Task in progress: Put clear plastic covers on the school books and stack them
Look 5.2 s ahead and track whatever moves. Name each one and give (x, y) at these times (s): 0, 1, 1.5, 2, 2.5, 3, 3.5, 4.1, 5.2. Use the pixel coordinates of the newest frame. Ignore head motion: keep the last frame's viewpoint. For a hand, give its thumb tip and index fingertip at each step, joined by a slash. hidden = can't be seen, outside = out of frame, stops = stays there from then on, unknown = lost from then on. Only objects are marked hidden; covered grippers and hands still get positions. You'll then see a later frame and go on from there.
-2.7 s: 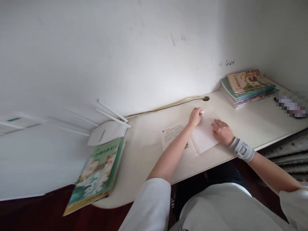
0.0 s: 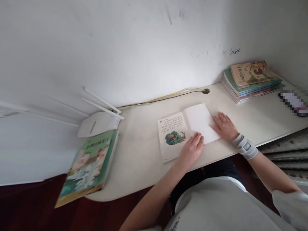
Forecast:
pink picture book: (187, 131) (193, 128) (195, 127) (197, 126) (200, 126) (200, 126) (204, 125) stops
clear plastic book cover: (190, 130) (195, 128) (196, 127) (198, 126) stops
left hand: (201, 145)/(204, 138) (204, 139)/(209, 131) (177, 138)/(170, 126) (178, 140)/(169, 129) (179, 141)/(171, 129) (171, 129)/(171, 126) (183, 116)/(195, 111) (163, 129)/(168, 123) (193, 144)/(190, 130)
right hand: (212, 126)/(214, 117) (212, 126)/(214, 117) (201, 131)/(200, 122) (192, 127)/(191, 119) (198, 124)/(195, 117) (201, 126)/(197, 117) unknown

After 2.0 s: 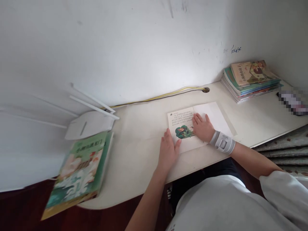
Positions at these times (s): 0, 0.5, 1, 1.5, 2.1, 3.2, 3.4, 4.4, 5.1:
pink picture book: (198, 126) (201, 126) (201, 126) (210, 125) (205, 123) (208, 123) (213, 122) (210, 124) (210, 123)
clear plastic book cover: (199, 126) (202, 126) (202, 126) (202, 126) (202, 126) (201, 126) (205, 125) (201, 129) (202, 127)
left hand: (179, 140)/(169, 129) (181, 141)/(171, 129) (172, 129)/(172, 125) (188, 116)/(200, 110) (164, 129)/(168, 123) (195, 144)/(191, 130) (194, 143)/(188, 129) (190, 139)/(185, 127) (185, 137)/(190, 129)
right hand: (193, 127)/(192, 118) (199, 123)/(196, 116) (202, 125)/(198, 116) unknown

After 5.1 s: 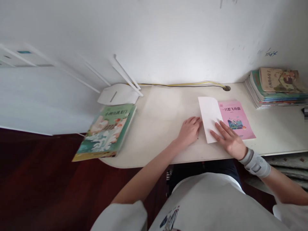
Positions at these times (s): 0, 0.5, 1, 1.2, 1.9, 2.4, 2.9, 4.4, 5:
pink picture book: (227, 120) (233, 118) (231, 118) (228, 119) (227, 121) (230, 122) (230, 122) (228, 126) (228, 127)
clear plastic book cover: (218, 122) (219, 120) (210, 119) (209, 120) (208, 121) (206, 122) (207, 122) (211, 125) (225, 127)
left hand: (199, 127)/(204, 121) (209, 131)/(211, 128) (207, 131)/(204, 132) (207, 131)/(204, 130) (207, 131)/(208, 126) (184, 108)/(185, 105) (194, 110)/(190, 103) (195, 109)/(191, 102) (226, 147)/(230, 134)
right hand: (219, 138)/(210, 132) (225, 134)/(220, 125) (219, 136)/(213, 127) (216, 138)/(211, 130) (208, 108)/(208, 102) (207, 109)/(209, 104) (207, 109)/(209, 104) (209, 114)/(205, 109) (215, 114)/(215, 103)

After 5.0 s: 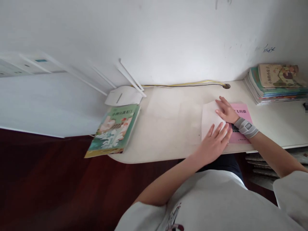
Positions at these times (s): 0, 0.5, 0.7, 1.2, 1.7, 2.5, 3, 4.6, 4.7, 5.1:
pink picture book: (227, 123) (226, 123) (227, 123) (227, 123) (226, 123) (224, 124) (225, 124) (232, 128) (229, 129) (227, 130)
clear plastic book cover: (224, 123) (224, 123) (225, 123) (225, 123) (225, 123) (223, 124) (224, 124) (232, 128) (229, 129) (227, 130)
left hand: (225, 142)/(230, 129) (221, 139)/(225, 129) (223, 140)/(226, 130) (223, 140)/(225, 131) (220, 142)/(224, 131) (219, 141)/(222, 132) (218, 146)/(217, 133) (228, 117)/(219, 101) (236, 125)/(227, 109) (229, 119)/(225, 107)
right hand: (215, 111)/(215, 100) (213, 116)/(213, 103) (214, 116)/(213, 104) (213, 116)/(212, 106) (212, 120)/(212, 104) (211, 122)/(211, 107) (211, 123)/(210, 109) unknown

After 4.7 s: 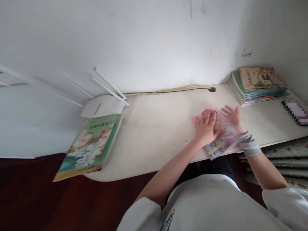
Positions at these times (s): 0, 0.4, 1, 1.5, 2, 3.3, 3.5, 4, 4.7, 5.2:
pink picture book: (216, 133) (215, 134) (214, 136) (197, 121) (198, 121) (193, 122) (193, 123) (194, 122) (194, 122) (196, 123)
clear plastic book cover: (216, 133) (215, 134) (215, 134) (197, 119) (198, 119) (193, 122) (192, 122) (194, 121) (194, 122) (196, 123)
left hand: (222, 129)/(213, 112) (216, 122)/(212, 111) (204, 114)/(205, 115) (175, 110)/(177, 110) (205, 119)/(196, 110) (184, 117)/(177, 111) (183, 118)/(174, 112) (178, 111)/(173, 103) (179, 112)/(178, 112) (181, 113)/(176, 116)
right hand: (234, 111)/(228, 100) (227, 139)/(225, 128) (238, 129)/(241, 130) (212, 104)/(212, 102) (212, 104)/(211, 101) (199, 116)/(203, 107) (202, 114)/(206, 106) (199, 113)/(199, 106) (212, 105)/(212, 109) (210, 105)/(214, 111)

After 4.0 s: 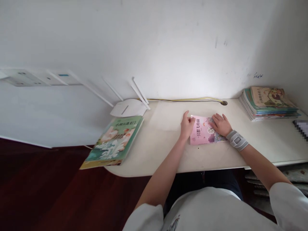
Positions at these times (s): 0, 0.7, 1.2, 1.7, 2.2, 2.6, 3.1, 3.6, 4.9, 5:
pink picture book: (209, 130) (211, 129) (211, 131) (212, 131) (234, 160) (257, 132) (266, 97) (272, 97) stops
clear plastic book cover: (209, 129) (211, 129) (211, 131) (212, 131) (234, 160) (257, 132) (266, 97) (272, 97) stops
clear plastic book cover: (167, 116) (167, 116) (167, 116) (167, 116) (167, 116) (167, 116) (167, 116) (167, 116) (202, 114) (216, 122)
left hand: (193, 119)/(189, 111) (195, 119)/(194, 119) (195, 120)/(191, 123) (195, 121)/(196, 123) (209, 144)/(212, 145) (218, 149)/(220, 138) unknown
right hand: (211, 123)/(212, 117) (226, 116)/(225, 120) (222, 116)/(225, 122) (228, 119)/(228, 120) (254, 167)/(254, 168) (286, 134)/(283, 130) (286, 94)/(285, 96) (250, 89)/(253, 89) (209, 141)/(214, 121) (207, 140)/(217, 121)

